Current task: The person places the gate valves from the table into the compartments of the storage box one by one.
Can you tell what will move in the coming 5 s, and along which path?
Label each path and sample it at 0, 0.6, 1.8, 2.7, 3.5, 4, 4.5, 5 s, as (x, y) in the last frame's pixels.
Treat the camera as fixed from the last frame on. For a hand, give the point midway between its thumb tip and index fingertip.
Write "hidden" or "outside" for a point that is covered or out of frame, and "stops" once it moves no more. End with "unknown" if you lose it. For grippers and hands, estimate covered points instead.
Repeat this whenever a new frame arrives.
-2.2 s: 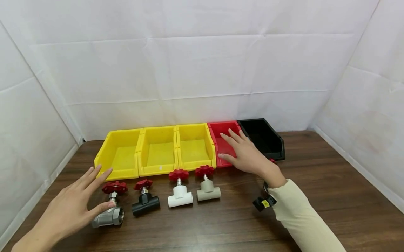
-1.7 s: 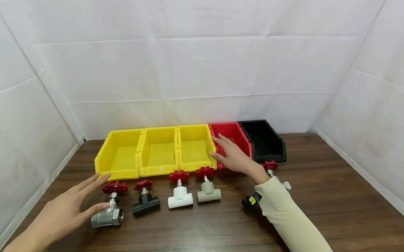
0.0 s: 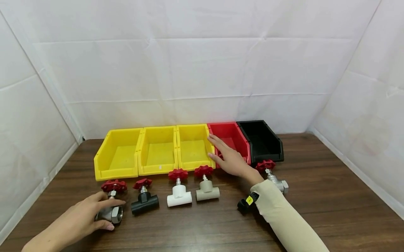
silver metal gate valve with red handwheel: (111, 207) (111, 207) (113, 202) (115, 183) (119, 168) (121, 159) (122, 156) (123, 153)
left hand: (126, 213) (125, 213) (125, 209) (127, 191) (131, 175) (133, 167) (135, 163) (135, 160)

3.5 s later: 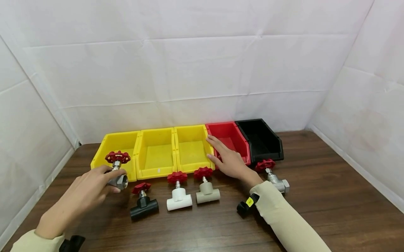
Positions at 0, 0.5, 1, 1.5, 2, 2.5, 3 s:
silver metal gate valve with red handwheel: (116, 172) (118, 164) (119, 160) (120, 157) (123, 156) stops
left hand: (129, 179) (131, 171) (133, 167) (133, 163) stops

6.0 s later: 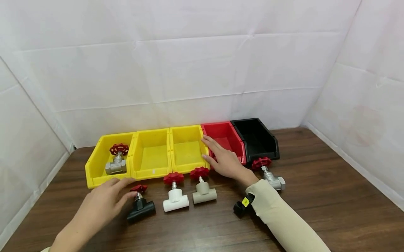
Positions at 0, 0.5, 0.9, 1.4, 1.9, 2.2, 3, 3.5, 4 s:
left hand: (141, 184) (146, 198) (152, 203) (153, 206) (153, 206) (153, 207) (152, 208) (152, 209) (154, 206)

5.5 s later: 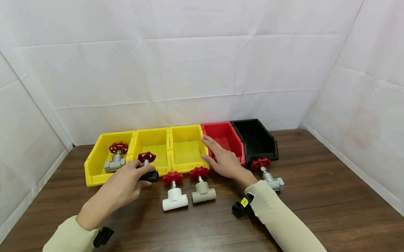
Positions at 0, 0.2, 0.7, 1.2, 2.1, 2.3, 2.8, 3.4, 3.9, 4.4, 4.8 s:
black gate valve with red handwheel: (146, 169) (148, 167) (150, 161) (150, 156) (153, 148) (153, 147) (154, 148) (155, 150) (156, 152) stops
left hand: (157, 175) (158, 173) (160, 167) (160, 162) (163, 153) (163, 152) (164, 153) (165, 153) (166, 155) stops

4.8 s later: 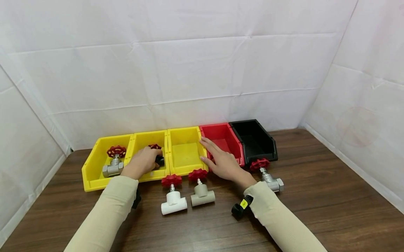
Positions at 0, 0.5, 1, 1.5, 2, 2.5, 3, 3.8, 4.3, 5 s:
left hand: (165, 160) (164, 159) (162, 158) (165, 159) (170, 170) (178, 181) (183, 189) (185, 202) stops

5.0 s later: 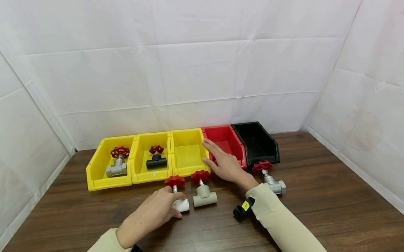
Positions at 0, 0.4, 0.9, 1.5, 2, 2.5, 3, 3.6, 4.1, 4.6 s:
white gate valve with red handwheel: (176, 197) (177, 198) (178, 198) (179, 196) (180, 187) (183, 175) (187, 163) (189, 154) (192, 149) (191, 148)
left hand: (187, 204) (188, 206) (189, 205) (189, 203) (190, 194) (193, 183) (197, 172) (199, 162) (201, 158) (200, 156)

